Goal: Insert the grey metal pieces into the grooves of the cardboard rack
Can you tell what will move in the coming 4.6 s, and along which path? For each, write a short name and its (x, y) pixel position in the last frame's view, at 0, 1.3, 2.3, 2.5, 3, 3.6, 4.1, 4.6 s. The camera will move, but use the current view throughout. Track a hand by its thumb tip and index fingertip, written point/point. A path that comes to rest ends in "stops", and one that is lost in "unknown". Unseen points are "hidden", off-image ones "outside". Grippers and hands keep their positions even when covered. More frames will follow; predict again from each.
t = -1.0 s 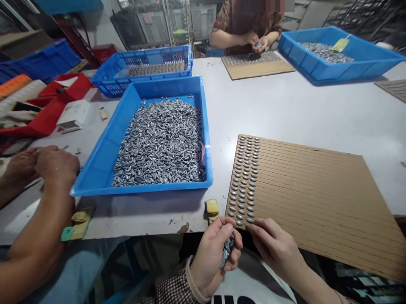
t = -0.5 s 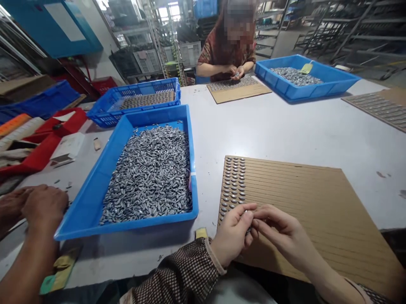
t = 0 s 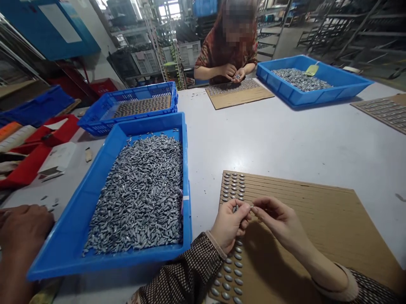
handful of grey metal pieces: (235, 209) (233, 207) (229, 202) (229, 204) (230, 211) (224, 219) (219, 217) (220, 219)
grey oval metal piece: (251, 208) (250, 176) stops
grey oval metal piece: hidden hidden (241, 197) (242, 197) (252, 182) (249, 180) (244, 180) hidden
left hand: (252, 203)/(246, 209) (234, 190)/(238, 195) (241, 197)/(238, 198) (243, 198)/(239, 200) (228, 197)/(234, 196) (225, 198)/(230, 202) (221, 203)/(224, 199) (221, 205)/(223, 202)
right hand: (255, 210)/(254, 209) (254, 178)/(249, 179) (245, 201)/(245, 203) (246, 199)/(245, 199) (256, 185)/(253, 184) (252, 181)/(250, 183) (248, 179)/(247, 180) (231, 173)/(230, 176)

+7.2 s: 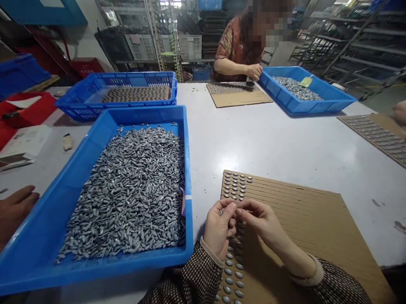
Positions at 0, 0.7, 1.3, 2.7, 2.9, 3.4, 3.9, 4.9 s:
handful of grey metal pieces: (223, 212) (228, 223) (225, 221) (229, 229) (228, 227) (226, 224) (230, 226) (229, 223)
grey oval metal piece: (237, 209) (256, 190) (250, 185) stops
grey oval metal piece: hidden hidden hidden (239, 202) (239, 206) (249, 203) (250, 188) (250, 188)
left hand: (236, 203)/(234, 203) (228, 207)/(231, 202) (225, 205)/(229, 205) (236, 208)/(238, 205) (238, 207)/(235, 208) (228, 206)/(232, 205) (230, 207)/(231, 205) (229, 204)/(232, 201)
right hand: (238, 212)/(238, 215) (258, 190)/(258, 190) (253, 187)/(250, 188) (253, 181)/(248, 182) (251, 197)/(246, 193) (255, 206)/(250, 203) (255, 192)/(249, 191) (243, 216)/(233, 210)

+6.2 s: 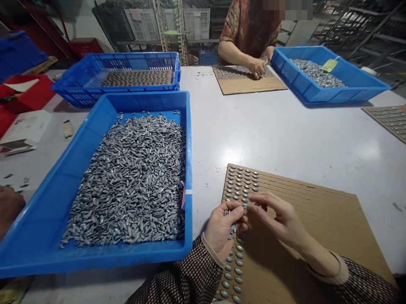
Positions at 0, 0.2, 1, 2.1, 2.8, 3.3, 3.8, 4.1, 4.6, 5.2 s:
handful of grey metal pieces: (232, 225) (232, 226) (228, 223) (230, 218) (228, 218) (234, 221) (237, 229) (238, 233) (233, 222) (235, 224)
grey oval metal piece: (247, 206) (247, 210) (253, 190) stops
grey oval metal piece: hidden hidden hidden (247, 214) (252, 198) (254, 197) stops
grey oval metal piece: hidden hidden hidden hidden hidden hidden hidden (251, 218) (257, 205) (253, 202)
left hand: (244, 208)/(239, 208) (246, 210)/(241, 211) (229, 202)/(230, 202) (247, 210)/(241, 216) (230, 205)/(234, 199) (236, 202)/(238, 205) (244, 215)/(246, 205) (255, 218)/(253, 218) (232, 207)/(235, 202) (236, 207)/(243, 204)
right hand: (257, 208)/(250, 201) (251, 214)/(246, 216) (262, 199)/(251, 196) (249, 219)/(245, 215) (257, 202)/(254, 201) (258, 200)/(253, 201) (252, 217)/(236, 212) (262, 224)/(255, 223) (264, 210)/(258, 208) (260, 209)/(252, 206)

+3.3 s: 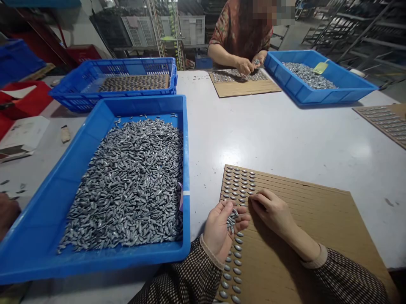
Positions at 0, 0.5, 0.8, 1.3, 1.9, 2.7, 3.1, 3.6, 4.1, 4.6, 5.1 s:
handful of grey metal pieces: (232, 220) (235, 229) (235, 232) (230, 221) (232, 224) (240, 230) (238, 231) (232, 228) (232, 228) (232, 232) (236, 230)
grey oval metal piece: hidden hidden (248, 217) (254, 205) (250, 202) (252, 198) stops
grey oval metal piece: hidden hidden hidden hidden hidden hidden (256, 214) (250, 208) (251, 206) stops
left hand: (233, 202)/(235, 204) (241, 215)/(243, 205) (251, 217)/(250, 217) (229, 207)/(232, 202) (233, 207)/(240, 204) (247, 212)/(254, 208) (243, 211)/(246, 209) (236, 205)/(236, 205) (236, 209)/(237, 206) (241, 209)/(242, 207) (250, 217)/(242, 216)
right hand: (255, 199)/(251, 201) (248, 216)/(233, 211) (258, 223)/(251, 222) (261, 209)/(255, 208) (257, 208)/(250, 206) (254, 218)/(247, 221) (265, 219)/(259, 216) (255, 211)/(252, 211) (256, 209)/(253, 211) (255, 210)/(254, 214) (255, 220)/(250, 216)

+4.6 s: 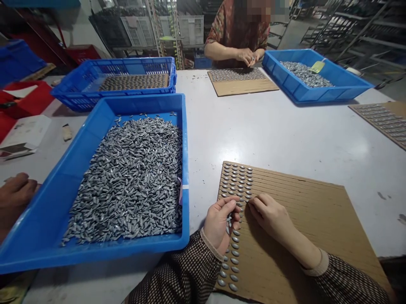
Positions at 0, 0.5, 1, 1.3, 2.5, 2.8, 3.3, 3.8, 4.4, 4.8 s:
handful of grey metal pieces: (229, 223) (232, 221) (230, 240) (229, 253) (227, 256) (232, 269) (223, 267) (224, 271) (230, 274) (221, 269)
grey oval metal piece: hidden (245, 208) (256, 211) (247, 208) (250, 211) stops
grey oval metal piece: hidden hidden hidden hidden (241, 239) (242, 242) (248, 216) (248, 213) (250, 217) (250, 217)
grey oval metal piece: hidden hidden hidden hidden hidden hidden hidden hidden (242, 251) (251, 222)
left hand: (238, 201)/(238, 200) (246, 208)/(239, 208) (229, 212)/(236, 214) (231, 232)/(236, 227) (241, 239)/(235, 236) (240, 240)/(244, 239) (226, 240)/(230, 234) (232, 240)/(233, 241) (239, 239)/(241, 244) (225, 245)/(225, 236)
right hand: (252, 203)/(251, 208) (250, 212)/(246, 208) (259, 214)/(256, 213) (252, 212)/(247, 211) (248, 247)/(241, 240) (254, 251)/(242, 241) (256, 221)/(248, 219) (255, 219)/(246, 216) (250, 259)/(244, 260) (259, 229)/(252, 227)

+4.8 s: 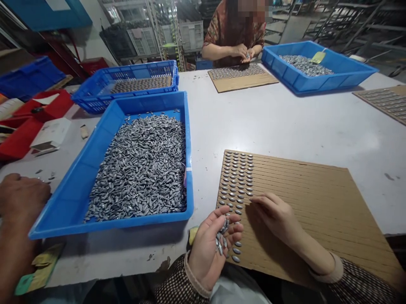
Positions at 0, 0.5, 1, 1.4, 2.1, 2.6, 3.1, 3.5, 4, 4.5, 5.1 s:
handful of grey metal pieces: (221, 237) (225, 239) (230, 238) (234, 251) (224, 245) (226, 242) (226, 235) (224, 242) (222, 241) (221, 242) (222, 233)
grey oval metal piece: hidden hidden (242, 220) (244, 213) (247, 204) stops
grey oval metal piece: hidden hidden hidden hidden hidden hidden (248, 223) (256, 219) (246, 210) stops
left hand: (225, 217)/(226, 211) (234, 215)/(232, 223) (242, 221)/(239, 220) (244, 226)/(248, 224) (231, 221)/(230, 220) (229, 220)/(233, 214) (225, 215)/(234, 210) (229, 217)/(234, 218) (235, 226)/(230, 221) (234, 225)/(230, 222) (243, 232)/(237, 229)
right hand: (258, 205)/(252, 205) (256, 202)/(247, 202) (250, 224)/(246, 224) (256, 237)/(243, 227) (253, 207)/(246, 207) (255, 211)/(248, 205) (253, 228)/(247, 224) (260, 222)/(256, 217) (251, 213)/(248, 213) (253, 212)/(249, 214) (248, 234)/(243, 233)

